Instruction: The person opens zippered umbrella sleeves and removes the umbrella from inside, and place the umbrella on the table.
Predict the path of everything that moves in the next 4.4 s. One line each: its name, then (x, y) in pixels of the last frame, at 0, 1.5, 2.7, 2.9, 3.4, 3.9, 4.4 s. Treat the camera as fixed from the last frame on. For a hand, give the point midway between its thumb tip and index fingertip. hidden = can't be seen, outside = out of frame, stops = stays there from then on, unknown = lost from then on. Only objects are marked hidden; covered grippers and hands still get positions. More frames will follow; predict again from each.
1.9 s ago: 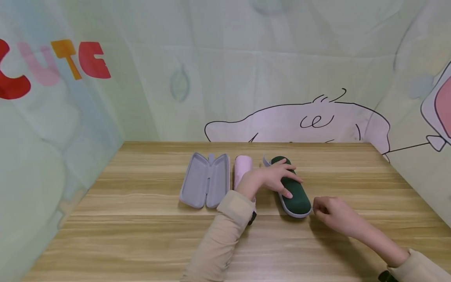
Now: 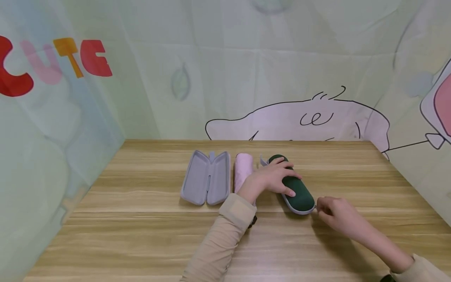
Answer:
right hand: (310, 211) (304, 218) (305, 219) (305, 219) (304, 219) (302, 218) (297, 215)

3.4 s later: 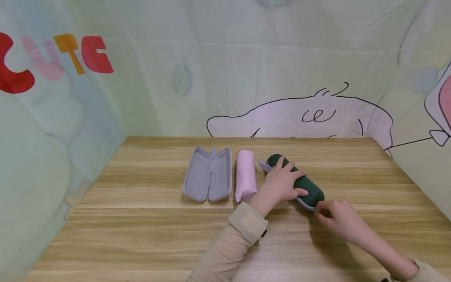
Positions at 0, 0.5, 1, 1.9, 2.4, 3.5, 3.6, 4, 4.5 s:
right hand: (306, 216) (303, 215) (298, 212) (296, 213) (297, 212) (293, 207) (292, 206) (289, 204) (286, 200)

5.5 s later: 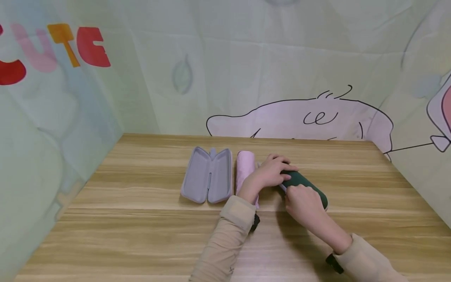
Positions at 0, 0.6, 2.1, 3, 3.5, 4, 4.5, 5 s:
green zippered umbrella case: (297, 183) (297, 183) (297, 184) (298, 187) (303, 186) (306, 185) (308, 185) (312, 184)
left hand: (285, 171) (285, 171) (285, 176) (284, 178) (285, 173) (285, 168) (289, 169) (294, 168)
right hand: (282, 199) (279, 196) (289, 189) (299, 178) (302, 180) (307, 183) (312, 186) (315, 186)

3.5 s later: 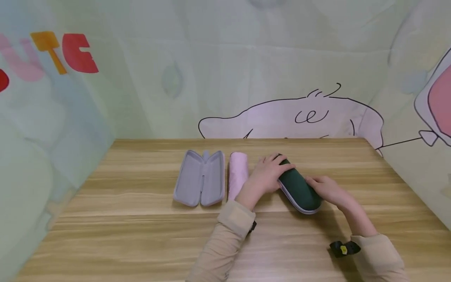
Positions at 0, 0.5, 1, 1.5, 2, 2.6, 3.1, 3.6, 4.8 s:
left hand: (278, 173) (277, 168) (281, 169) (286, 168) (290, 167) (307, 178) (310, 181) (308, 181) (296, 182)
right hand: (295, 179) (299, 182) (304, 184) (307, 185) (308, 185) (307, 184) (305, 183) stops

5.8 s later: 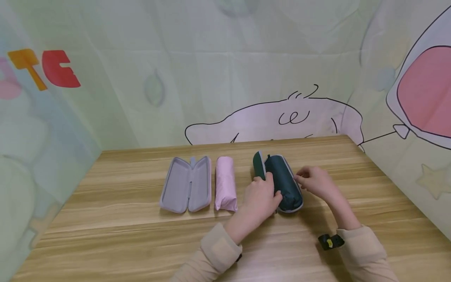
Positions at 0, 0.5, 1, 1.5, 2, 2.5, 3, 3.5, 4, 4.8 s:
green zippered umbrella case: (278, 183) (275, 185) (271, 185) (269, 185) (269, 185) (269, 185) (269, 185) stops
dark green folded umbrella: (285, 183) (285, 183) (280, 184) (279, 184) (278, 184) (279, 183) (277, 180) (278, 174) (288, 169) (302, 168)
left hand: (265, 183) (258, 188) (253, 189) stops
right hand: (285, 176) (276, 173) (272, 176) (268, 181) (268, 184) (270, 183) (268, 179) (271, 173) (282, 165) (294, 165)

